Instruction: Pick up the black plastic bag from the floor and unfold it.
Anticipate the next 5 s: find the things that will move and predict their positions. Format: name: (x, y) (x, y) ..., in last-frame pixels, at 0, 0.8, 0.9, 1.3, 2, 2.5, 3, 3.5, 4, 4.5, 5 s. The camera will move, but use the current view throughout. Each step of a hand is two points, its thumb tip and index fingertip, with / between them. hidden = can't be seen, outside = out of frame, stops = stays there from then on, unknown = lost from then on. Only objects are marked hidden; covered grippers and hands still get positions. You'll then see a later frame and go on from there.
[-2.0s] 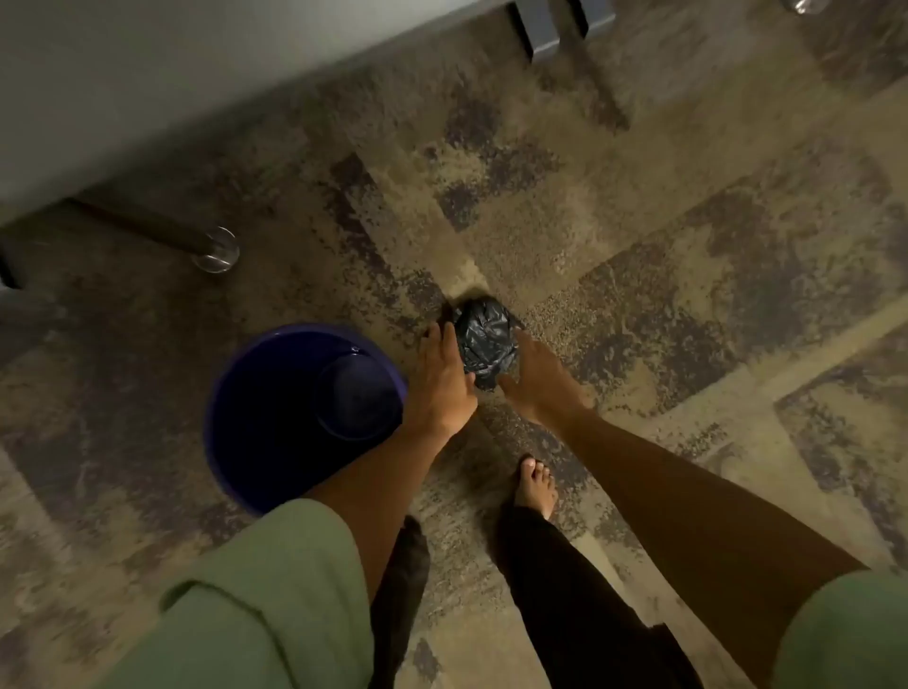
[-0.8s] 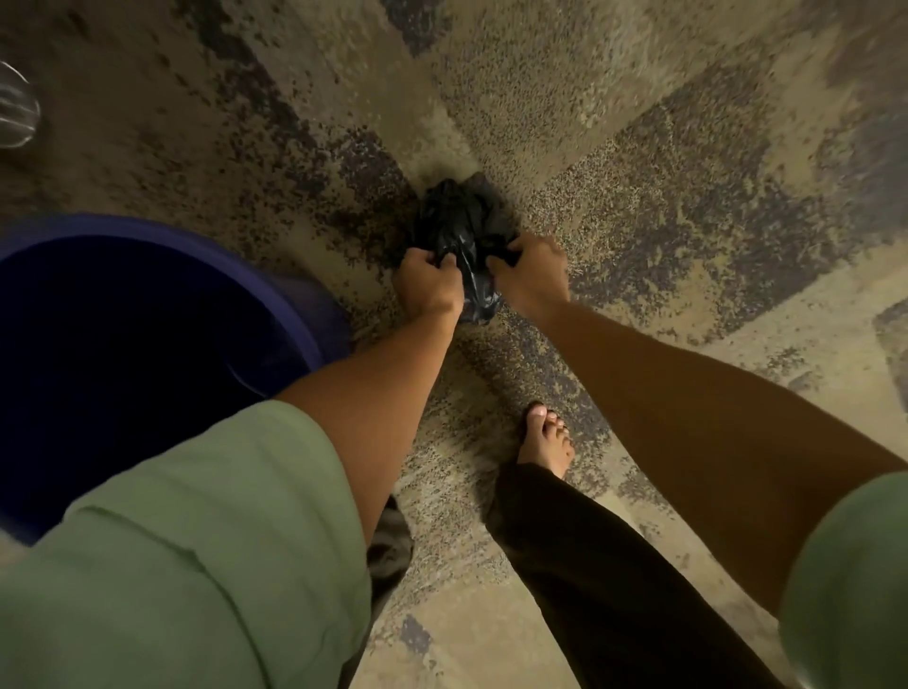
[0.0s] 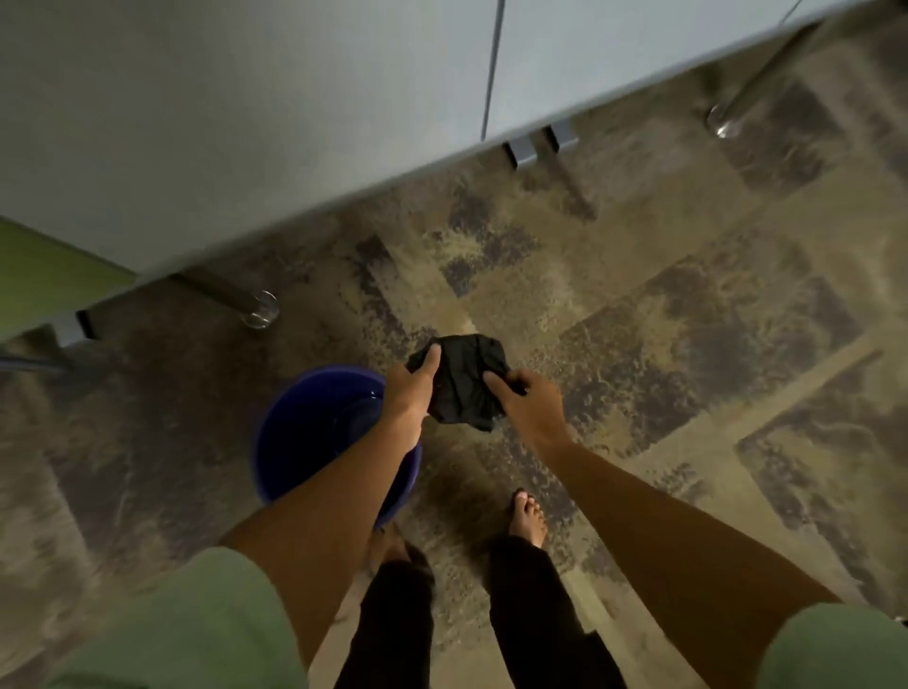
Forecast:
black plastic bag: (463, 378) (292, 435) (171, 449) outside outside hidden outside outside outside outside outside
left hand: (433, 345)/(424, 365) (294, 516)/(251, 448) (197, 581)/(142, 485) outside outside unknown
right hand: (486, 372)/(507, 399) (310, 489)/(307, 501) (159, 541)/(169, 537) (144, 252)/(135, 279) outside/(152, 209) unknown

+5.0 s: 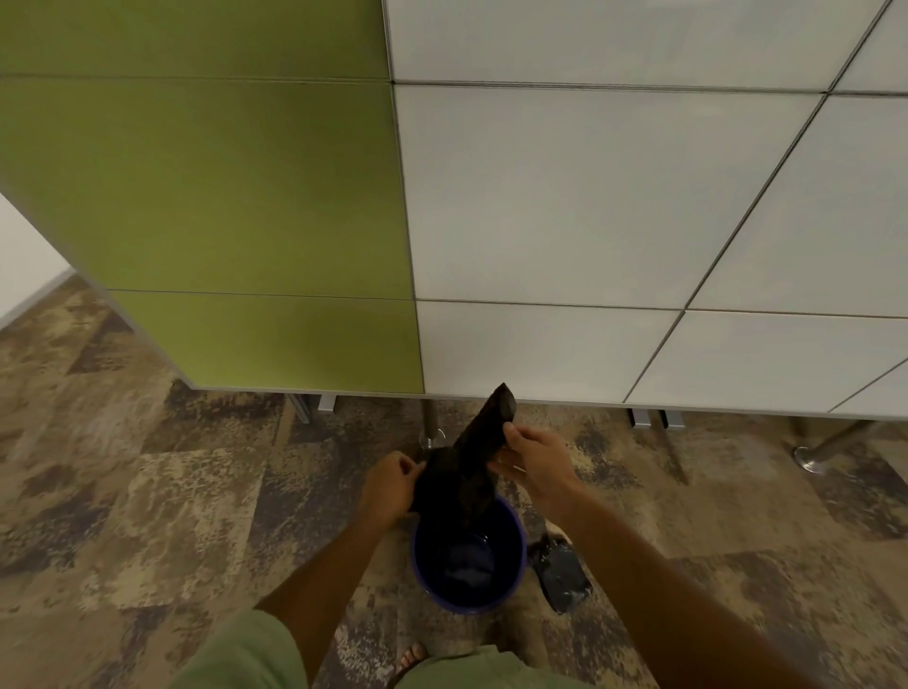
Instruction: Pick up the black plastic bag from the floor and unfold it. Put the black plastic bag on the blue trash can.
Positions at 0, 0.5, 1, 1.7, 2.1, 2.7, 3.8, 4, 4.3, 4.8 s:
black plastic bag: (463, 472) (475, 477) (467, 476) (456, 440) (461, 448) (463, 486) (468, 539) (466, 533) (462, 517) (461, 523)
left hand: (421, 463)/(418, 475) (484, 457)/(479, 438) (383, 443)/(407, 445) (385, 430)/(378, 403) (356, 470)/(364, 420) (359, 496)/(362, 460) (406, 575)/(400, 524) (411, 564)/(407, 518) (408, 544)/(407, 495) (408, 548)/(408, 517)
right hand: (505, 431)/(491, 434) (500, 424)/(486, 433) (534, 438)/(535, 439) (547, 441)/(535, 413) (580, 459)/(575, 437) (569, 492)/(565, 462) (527, 530)/(528, 515) (520, 527)/(518, 501) (515, 514)/(508, 479) (515, 506)/(500, 497)

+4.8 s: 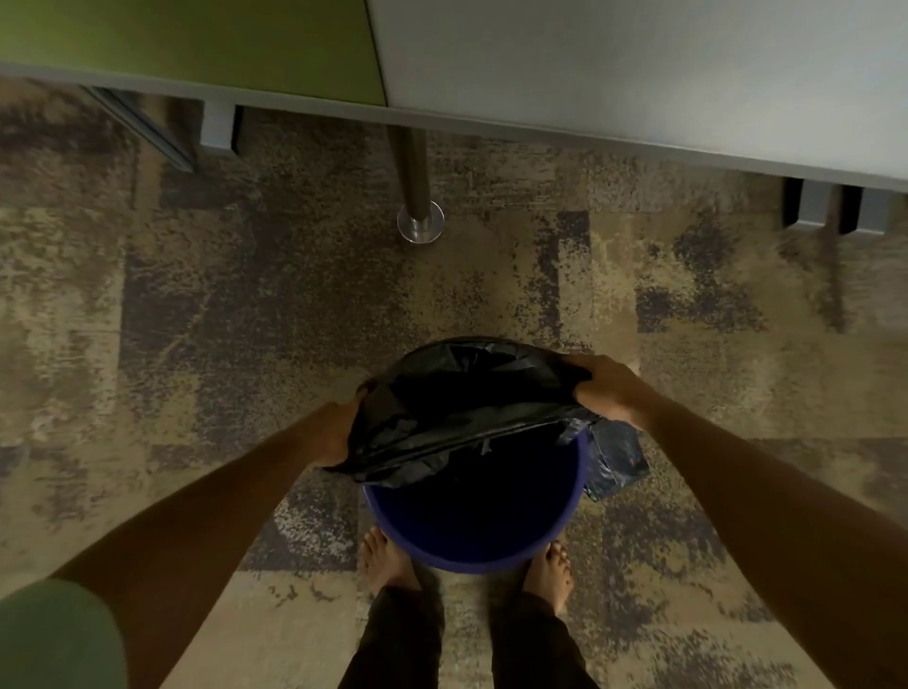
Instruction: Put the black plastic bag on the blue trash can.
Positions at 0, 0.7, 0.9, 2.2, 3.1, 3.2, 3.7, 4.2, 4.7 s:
black plastic bag: (465, 408) (473, 450) (472, 443) (470, 451) (457, 447) (456, 444) (460, 450) stops
blue trash can: (474, 469) (474, 469) (474, 469) (474, 469) (474, 469) (474, 469) (474, 469) (474, 469) (457, 452)
left hand: (361, 444)/(365, 382) (402, 564)/(406, 566) (423, 576)/(406, 552) (408, 568)/(404, 558) (431, 575)/(396, 536) (428, 570)/(400, 537) (332, 487)/(358, 486) (342, 485)/(348, 484) (331, 476)/(338, 485)
right hand: (579, 392)/(547, 365) (585, 505)/(579, 510) (577, 507)/(573, 504) (566, 548)/(562, 544) (556, 539)/(543, 533) (557, 536)/(547, 537) (576, 490)/(557, 474) (572, 438)/(559, 440) (578, 417)/(578, 414)

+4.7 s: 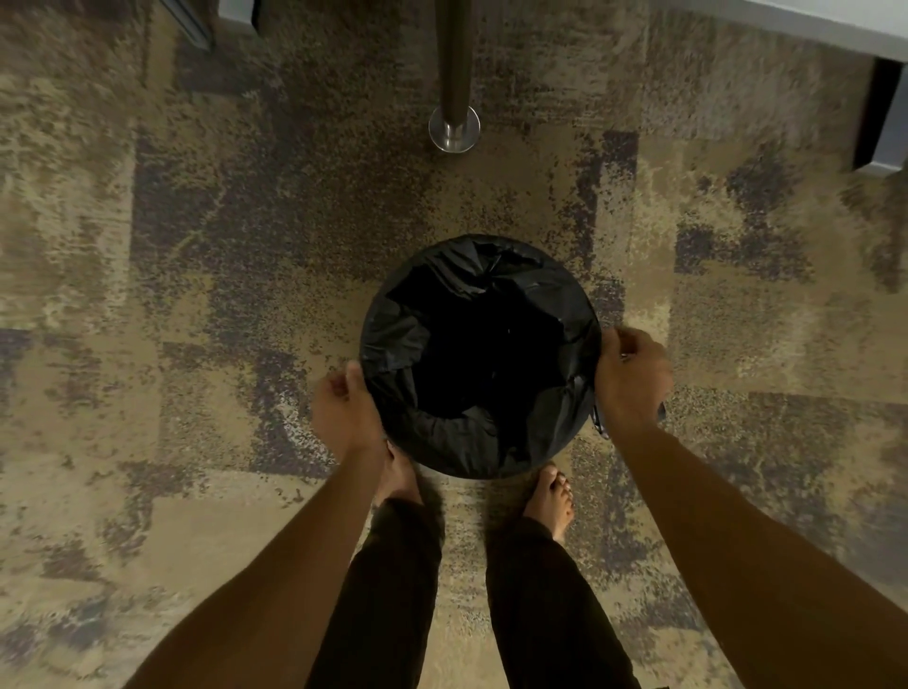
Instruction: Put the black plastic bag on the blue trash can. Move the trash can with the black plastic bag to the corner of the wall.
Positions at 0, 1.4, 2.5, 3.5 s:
black plastic bag: (480, 357) (73, 227) outside outside
blue trash can: (480, 358) outside outside outside
left hand: (347, 368)/(353, 380) outside outside outside
right hand: (613, 330)/(611, 331) (210, 162)/(218, 174) (90, 62)/(103, 66) (75, 50)/(96, 60)

